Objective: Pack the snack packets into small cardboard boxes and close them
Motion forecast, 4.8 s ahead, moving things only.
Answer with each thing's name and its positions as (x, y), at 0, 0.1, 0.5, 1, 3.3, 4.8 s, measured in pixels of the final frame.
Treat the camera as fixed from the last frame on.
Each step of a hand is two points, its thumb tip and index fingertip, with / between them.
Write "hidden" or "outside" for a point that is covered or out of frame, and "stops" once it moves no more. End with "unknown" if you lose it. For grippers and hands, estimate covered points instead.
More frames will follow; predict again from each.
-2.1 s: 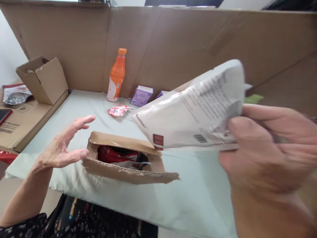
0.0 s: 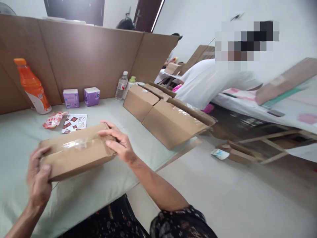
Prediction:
small cardboard box with clear tape: (77, 152) (93, 146) (124, 122) (134, 105) (129, 111) (129, 111)
small plain cardboard box: hidden hidden hidden hidden (75, 176) (62, 181)
pink and red snack packet: (54, 120) (54, 120) (54, 120) (54, 120) (54, 120) (72, 182)
left hand: (51, 167)/(48, 149) (68, 153)/(70, 138) (108, 107)/(104, 112) (136, 116)/(131, 110) (3, 181)/(7, 164) (42, 171)/(61, 165)
right hand: (106, 143)/(98, 136) (119, 139)/(113, 132) (143, 123)/(140, 119) (142, 115)/(148, 107) (92, 138)/(91, 137) (71, 174)/(75, 183)

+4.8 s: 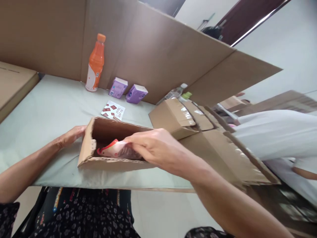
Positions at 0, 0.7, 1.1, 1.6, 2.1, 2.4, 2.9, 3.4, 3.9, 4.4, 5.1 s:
small plain cardboard box: (116, 144) (121, 147) (123, 151) (121, 151) (121, 151) (120, 150) (119, 148) (119, 148) (115, 147) (123, 147) (114, 151)
white Super Meal snack pouch: (113, 110) (113, 110) (113, 106) (111, 107) (98, 118) (204, 76) (120, 147) (112, 149) (112, 149) (112, 149) hidden
pink and red snack packet: (118, 150) (109, 160) (109, 160) (109, 160) (109, 160) (109, 160) (109, 160) (109, 160) (109, 160) hidden hidden
left hand: (88, 129)/(96, 134) (89, 132)/(97, 137) (88, 133)/(96, 138) (88, 129)/(84, 113) (95, 133)/(93, 133) (93, 132)/(95, 135) (93, 133)/(90, 141) (93, 133)/(95, 136) (71, 154)/(84, 128) (97, 154)/(102, 150) (88, 163)/(96, 138)
right hand: (122, 143)/(120, 152) (132, 118)/(128, 113) (116, 118)/(111, 116) (121, 104)/(119, 110) unknown

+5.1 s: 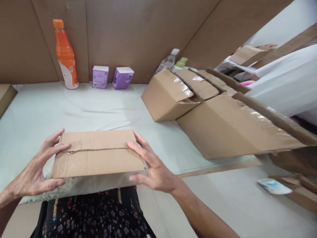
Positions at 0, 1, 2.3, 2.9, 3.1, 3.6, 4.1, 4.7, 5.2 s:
small plain cardboard box: (97, 153) (120, 138) (194, 130) stops
left hand: (65, 175)/(69, 146) (93, 143)/(97, 125) (96, 159)/(97, 148) (94, 179)/(96, 165) (96, 183)/(96, 169) (95, 185)/(94, 172) (94, 181)/(92, 170) stops
right hand: (129, 180)/(127, 142) (146, 153)/(148, 128) (98, 152)/(99, 144) (99, 167)/(99, 155) (100, 168)/(99, 157) (99, 170)/(99, 161) (96, 170)/(97, 159) stops

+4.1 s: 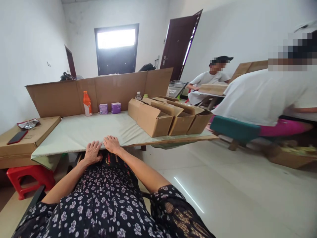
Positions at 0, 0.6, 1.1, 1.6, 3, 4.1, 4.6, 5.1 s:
left hand: (102, 153)/(101, 146) (102, 154)/(101, 147) (102, 153)/(101, 147) (101, 153)/(101, 146) (93, 155)/(102, 146) (102, 155)/(101, 149) (102, 156)/(105, 147) (103, 153)/(103, 147)

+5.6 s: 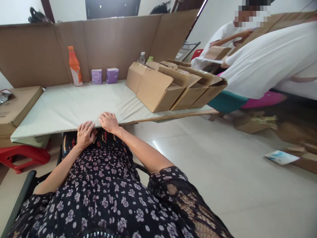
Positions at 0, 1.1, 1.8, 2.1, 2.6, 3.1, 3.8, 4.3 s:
left hand: (96, 132)/(95, 124) (87, 131)/(84, 125) (84, 132)/(85, 122) stops

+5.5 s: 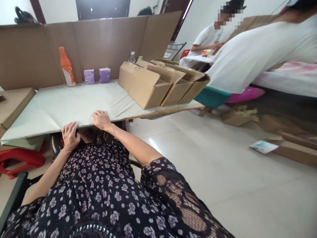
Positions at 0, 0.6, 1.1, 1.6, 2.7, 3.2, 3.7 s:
small plain cardboard box: (148, 89) (148, 89) (148, 89) (145, 87) (93, 96) stops
white Super Meal snack pouch: hidden hidden hidden hidden (88, 92) (89, 74) hidden
pink and red snack packet: hidden hidden hidden hidden (88, 94) (90, 81) (110, 76)
left hand: (78, 133)/(80, 124) (79, 131)/(79, 122) (78, 119)/(78, 113) (77, 126)/(80, 123) (76, 111)/(69, 96) (80, 113)/(71, 92) (80, 115)/(70, 94)
right hand: (93, 118)/(92, 116) (92, 118)/(92, 117) (111, 96)/(111, 88) (149, 84)/(151, 82) (96, 88)/(92, 89) (94, 80)/(94, 82) (115, 76)/(115, 80)

